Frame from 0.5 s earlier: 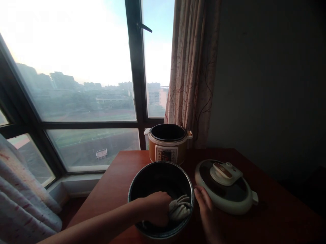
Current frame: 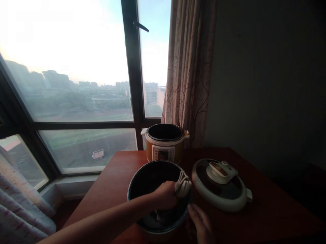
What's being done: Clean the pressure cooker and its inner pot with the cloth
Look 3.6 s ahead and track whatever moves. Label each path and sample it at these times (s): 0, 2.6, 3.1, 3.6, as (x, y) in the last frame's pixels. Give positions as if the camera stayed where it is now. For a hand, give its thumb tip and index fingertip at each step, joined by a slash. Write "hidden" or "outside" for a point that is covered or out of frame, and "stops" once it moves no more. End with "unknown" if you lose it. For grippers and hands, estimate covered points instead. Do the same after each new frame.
metal inner pot with dark lining: (159, 198) (168, 194) (160, 197) (162, 198)
pale patterned cloth: (181, 188) (172, 209) (178, 185) (180, 207)
left hand: (175, 205)/(180, 204) (156, 213)/(161, 213) (179, 197)/(182, 195) (162, 216)/(167, 217)
right hand: (190, 203)/(186, 217) (198, 188)/(196, 196) (190, 185)/(188, 188) (190, 177)/(188, 185)

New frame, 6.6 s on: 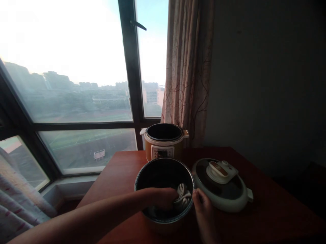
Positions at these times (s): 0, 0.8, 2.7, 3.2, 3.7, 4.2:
pale patterned cloth: (181, 197) hidden (176, 190) (173, 188) (180, 190) (173, 173)
right hand: (193, 189)/(193, 200) (192, 192)/(195, 202) (192, 189)/(195, 199) (193, 190)/(194, 200) (192, 188)/(193, 198) (201, 181)/(197, 177)

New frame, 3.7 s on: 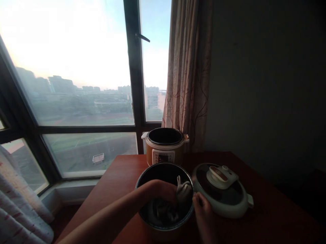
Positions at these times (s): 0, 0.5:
pale patterned cloth: (181, 195) (173, 177)
left hand: (176, 209)/(177, 208) (171, 176)/(174, 168)
right hand: (193, 193)/(193, 203) (201, 185)/(197, 182)

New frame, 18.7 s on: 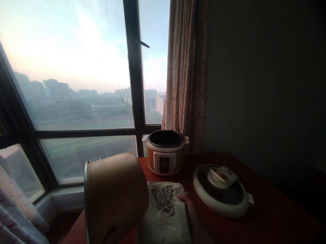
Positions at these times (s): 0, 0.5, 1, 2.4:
metal inner pot with dark lining: hidden hidden (161, 200) (167, 124)
pale patterned cloth: (164, 211) (173, 217) hidden (167, 201)
right hand: (179, 197)/(173, 201) (183, 198)/(183, 189) (189, 182)/(187, 175) (186, 121)/(186, 116)

